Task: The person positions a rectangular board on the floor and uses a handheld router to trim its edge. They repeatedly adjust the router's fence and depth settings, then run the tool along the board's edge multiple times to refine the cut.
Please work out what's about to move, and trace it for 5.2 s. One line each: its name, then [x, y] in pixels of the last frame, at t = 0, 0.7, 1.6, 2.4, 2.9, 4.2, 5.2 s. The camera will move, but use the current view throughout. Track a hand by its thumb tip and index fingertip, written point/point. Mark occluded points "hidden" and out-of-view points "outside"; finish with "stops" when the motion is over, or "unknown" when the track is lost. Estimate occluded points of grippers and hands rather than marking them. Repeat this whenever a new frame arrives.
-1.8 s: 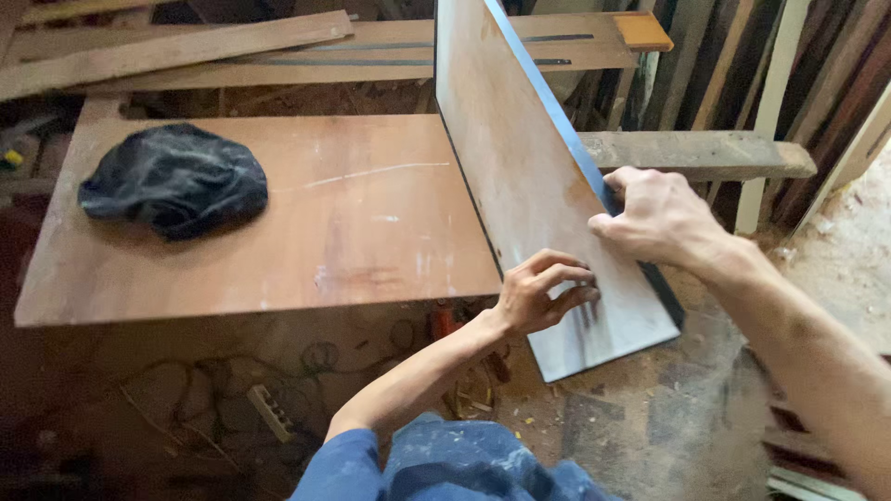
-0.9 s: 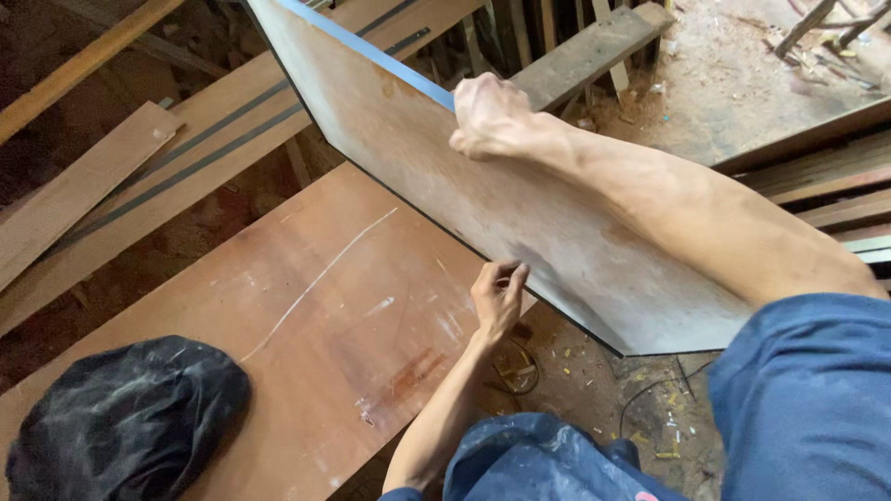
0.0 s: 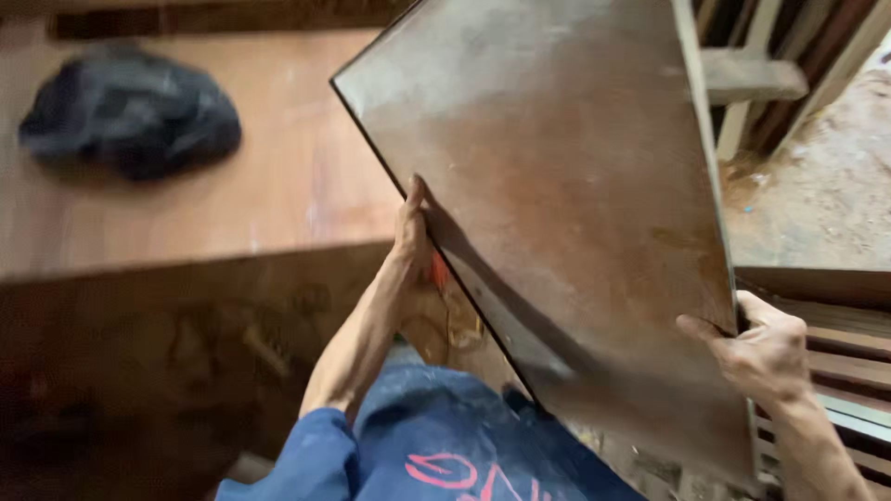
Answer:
rectangular board with black edging: [564, 216] [506, 212] [404, 277] [467, 284] [525, 252] [480, 262] [377, 382]
left hand: [412, 180]/[425, 192] [379, 214]/[372, 200] [345, 251]/[347, 249] [353, 299]/[344, 288] [401, 255]/[400, 243] [409, 324]/[400, 317] [443, 473]/[436, 492]
right hand: [683, 318]/[699, 302] [614, 225]/[609, 224] [531, 220]/[531, 215] [546, 225]/[544, 215] [557, 246]/[568, 220] [497, 240]/[512, 240] [314, 435]/[324, 420]

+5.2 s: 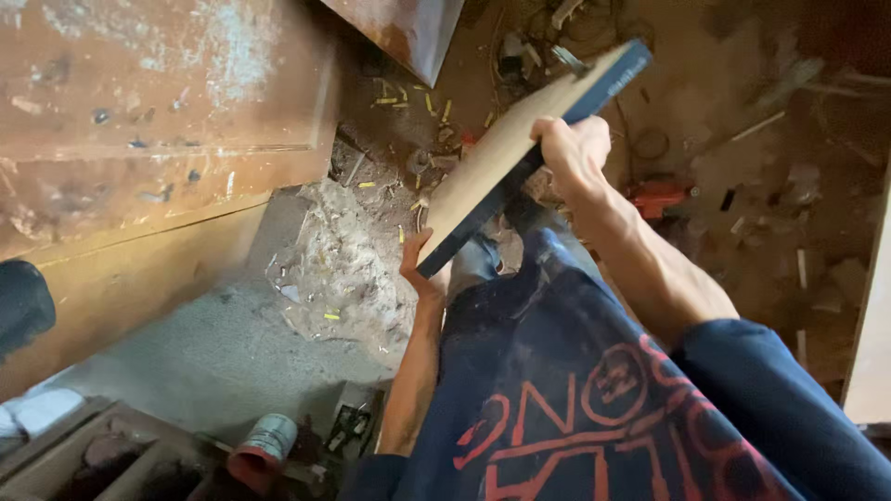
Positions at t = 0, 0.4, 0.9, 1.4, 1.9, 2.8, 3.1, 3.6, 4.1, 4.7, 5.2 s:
rectangular board with black edging: [515, 153] [467, 108] [453, 89] [425, 89] [396, 84] [406, 75] [400, 76] [391, 31] stops
gray handheld router with metal fence: [515, 63] [515, 63] [515, 63] [515, 63] [515, 63] [515, 63] [515, 63] [515, 63] [515, 63] [550, 93] [589, 146]
left hand: [443, 240]/[428, 235] [425, 208]/[416, 211] [428, 174]/[416, 179] [410, 163]/[394, 164] [364, 144]/[345, 142] [369, 142]/[351, 141] [379, 147]/[345, 150] [467, 202]/[458, 195] [508, 184]/[504, 181] [522, 208]/[517, 207] [560, 142]/[535, 91]
right hand: [539, 126]/[549, 138] [467, 58]/[481, 66] [442, 16]/[457, 22] outside/[416, 3] outside outside outside [590, 184]/[591, 188] [569, 121]/[571, 111] [556, 85]/[563, 95] [641, 161]/[641, 172]

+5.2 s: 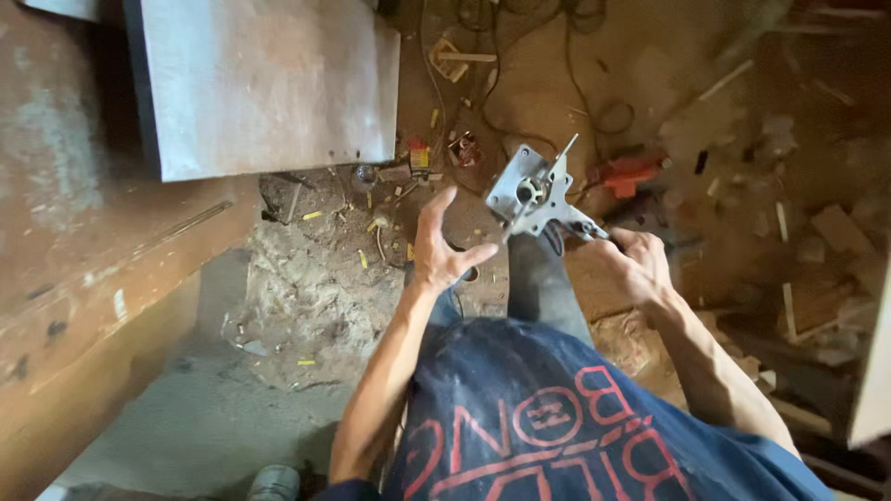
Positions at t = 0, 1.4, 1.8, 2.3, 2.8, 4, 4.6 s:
gray handheld router with metal fence: [540, 202] outside outside outside outside outside outside
right hand: [599, 248]/[602, 252] outside outside outside outside outside outside

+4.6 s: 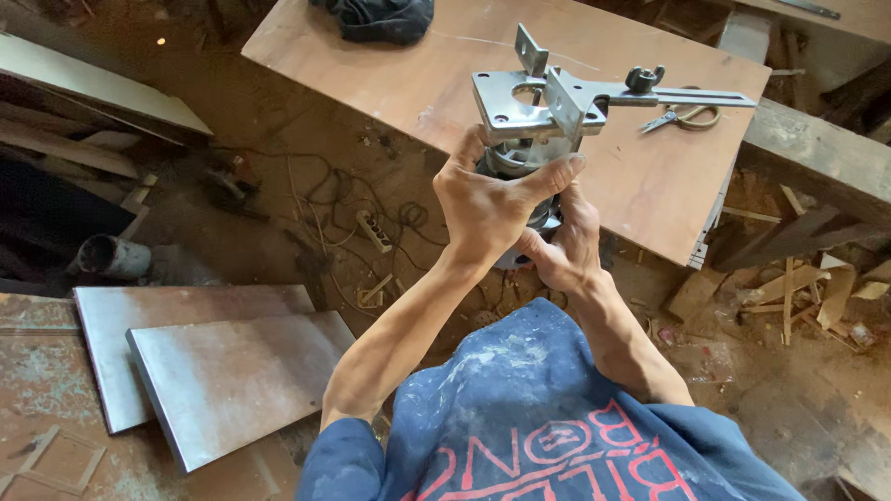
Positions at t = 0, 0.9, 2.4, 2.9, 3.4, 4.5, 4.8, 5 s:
rectangular board with black edging: [239, 384] [239, 384] [239, 384] [239, 384] [239, 384] [271, 320] [268, 312] [260, 308]
gray handheld router with metal fence: [529, 160] [399, 231] [421, 317] [449, 295] [382, 324] [319, 346] [314, 344] [287, 342]
left hand: [570, 161]/[532, 126] [413, 226]/[366, 216] [456, 319]/[396, 307] [480, 278]/[479, 253] [353, 276]/[352, 278] [266, 330]/[257, 333] [289, 326]/[277, 327] [293, 309]/[270, 304]
right hand: [508, 229]/[540, 155] [445, 184]/[428, 177] [523, 270]/[504, 264] [438, 255]/[425, 283] [403, 368]/[379, 347] [305, 393]/[312, 345] [294, 375]/[298, 330] [266, 372]/[281, 330]

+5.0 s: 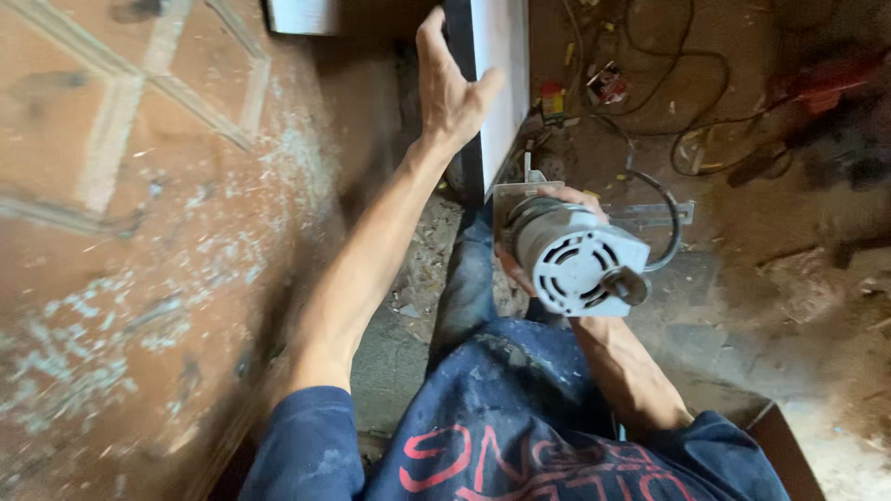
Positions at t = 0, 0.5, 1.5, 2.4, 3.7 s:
rectangular board with black edging: [490, 84] [505, 50] outside [505, 7] [503, 3]
gray handheld router with metal fence: [568, 250] [532, 220] [515, 192] [523, 180] [513, 172]
left hand: [489, 70]/[444, 16] [493, 24]/outside [502, 10]/outside [479, 18]/outside outside
right hand: [501, 265]/[548, 200] [541, 191]/[542, 167] [513, 165]/[527, 131] [514, 153]/[533, 113] [510, 146]/[528, 107]

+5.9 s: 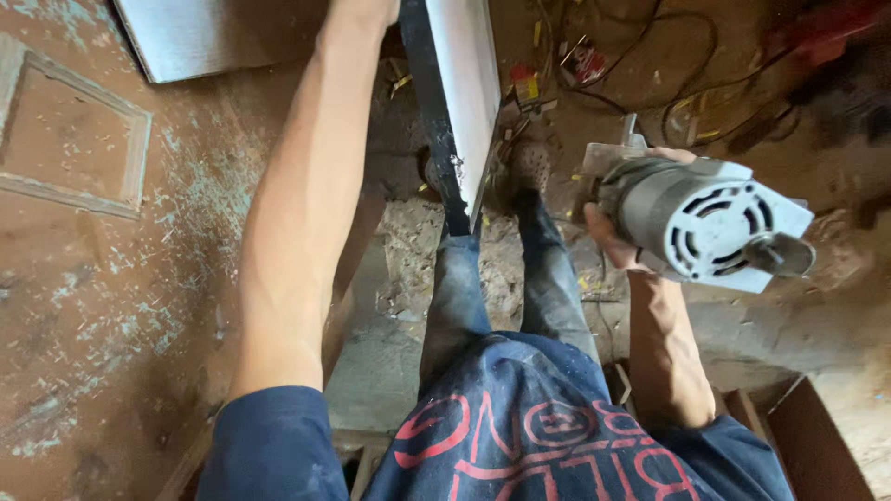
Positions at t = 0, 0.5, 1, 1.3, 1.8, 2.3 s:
rectangular board with black edging: hidden hidden [467, 22] [463, 37] [471, 46] [473, 46]
gray handheld router with metal fence: [682, 216] [649, 230] [508, 247] [492, 252] [508, 233] [505, 223]
right hand: [603, 187]/[666, 135] [573, 208]/[633, 148] [508, 187]/[519, 174] [485, 192]/[498, 172] [489, 192]/[520, 161] [482, 190]/[526, 155]

